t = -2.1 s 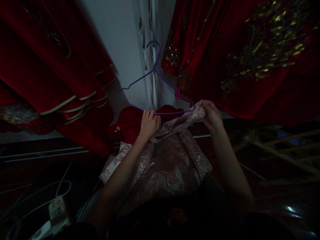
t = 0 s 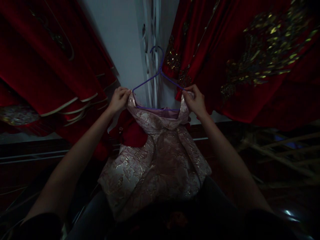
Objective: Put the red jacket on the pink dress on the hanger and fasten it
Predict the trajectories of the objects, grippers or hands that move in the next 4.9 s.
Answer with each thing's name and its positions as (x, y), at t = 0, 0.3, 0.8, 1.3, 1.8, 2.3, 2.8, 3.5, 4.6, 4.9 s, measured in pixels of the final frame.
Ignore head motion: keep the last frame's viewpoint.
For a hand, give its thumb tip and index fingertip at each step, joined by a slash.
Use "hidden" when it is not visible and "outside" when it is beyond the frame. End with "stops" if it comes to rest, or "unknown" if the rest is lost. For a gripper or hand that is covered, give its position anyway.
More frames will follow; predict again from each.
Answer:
pink brocade dress: (158, 159) (158, 160) (159, 159) (158, 159) (158, 160) (155, 161) (156, 162) (153, 162) (153, 153) (157, 151)
red jacket with clasps: (130, 130) (130, 130) (130, 130) (138, 112) (139, 110) (134, 110) (135, 108) (144, 104) (158, 94) (162, 91)
left hand: (130, 91)/(130, 96) (123, 93)/(125, 93) (125, 127)/(124, 126) (144, 80)/(140, 82) (139, 87)/(138, 91) (134, 87)/(133, 92) (135, 91)/(132, 96) (139, 100)/(137, 101) (161, 107)/(159, 104) (162, 102)/(159, 108)
right hand: (185, 91)/(185, 90) (184, 91)/(184, 90) (184, 91)/(184, 91) (183, 92)/(183, 92) (170, 92)/(174, 95) (157, 106)/(158, 108) unknown

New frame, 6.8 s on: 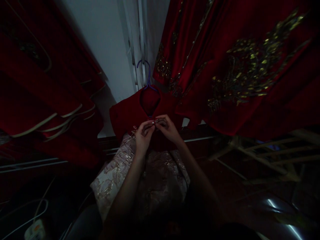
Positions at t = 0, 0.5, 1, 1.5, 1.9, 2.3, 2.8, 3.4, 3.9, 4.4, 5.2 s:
pink brocade dress: (145, 177) (143, 179) (142, 173) (139, 177) (133, 178) (134, 179) (137, 183) (140, 180) (141, 178) (141, 179) (136, 160)
red jacket with clasps: (149, 117) (146, 119) (147, 118) (143, 119) (142, 118) (142, 120) (141, 123) (142, 121) (141, 120) (141, 120) (142, 115)
left hand: (154, 126)/(153, 122) (154, 127)/(151, 122) (152, 126)/(152, 123) (147, 125)/(145, 122) (153, 150)/(142, 137) (147, 166)/(147, 158) (167, 183)/(166, 175) (151, 157)/(141, 160) (143, 156)/(141, 159) (142, 151)/(140, 153) (149, 171)/(154, 150)

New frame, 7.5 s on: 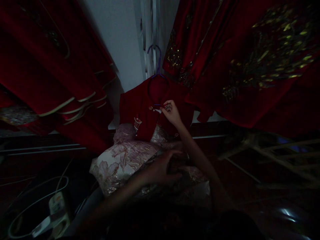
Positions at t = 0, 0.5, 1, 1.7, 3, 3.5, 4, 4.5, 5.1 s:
left hand: (181, 178)/(184, 155) (150, 110)/(151, 103) (151, 109)/(152, 104) (155, 110)/(155, 106) (159, 109)/(159, 105) (156, 107)/(159, 104) (155, 106)/(158, 106) (153, 121)/(153, 112) (148, 120)/(155, 128)
right hand: (161, 108)/(165, 105) (161, 110)/(162, 105) (156, 106)/(157, 105) (157, 107)/(159, 105) (160, 106)/(162, 104) (159, 107)/(162, 104) (158, 108)/(163, 104) (157, 122)/(163, 110) (154, 131)/(156, 116)

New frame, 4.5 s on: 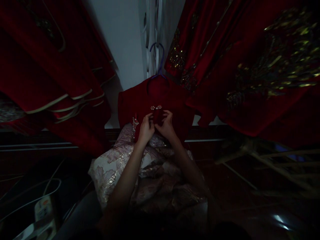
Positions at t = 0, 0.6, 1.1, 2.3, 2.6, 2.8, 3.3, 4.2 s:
left hand: (152, 123)/(153, 113) (147, 123)/(154, 131) (140, 121)/(135, 118) (139, 119)/(136, 115) (138, 119)/(137, 117) (139, 120)/(137, 117) (138, 120)/(137, 118) (141, 139)/(138, 136)
right hand: (156, 124)/(163, 112) (153, 134)/(156, 119) (155, 130)/(161, 125) (141, 119)/(141, 117) (142, 118)/(141, 117) (142, 118)/(141, 117) (142, 117)/(141, 116) (155, 139)/(157, 136)

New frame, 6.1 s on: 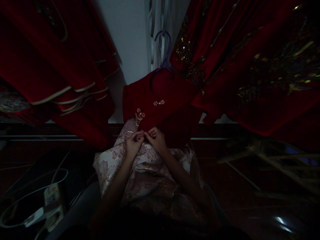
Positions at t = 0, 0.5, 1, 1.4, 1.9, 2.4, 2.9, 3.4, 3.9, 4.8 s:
left hand: (143, 136)/(143, 133) (144, 136)/(144, 133) (144, 136)/(145, 134) (137, 133)/(137, 130) (143, 135)/(143, 133) (144, 135)/(142, 134) (144, 133)/(146, 133) (144, 113)/(145, 113) (147, 109)/(149, 111) (161, 103)/(162, 103)
right hand: (146, 133)/(148, 134) (146, 135)/(149, 134) (147, 133)/(149, 134) (151, 130)/(152, 130) (150, 131)/(150, 131) (148, 135)/(148, 132) (148, 137)/(147, 131) (156, 134)/(157, 130) (155, 135)/(158, 131) (153, 131)/(159, 127)

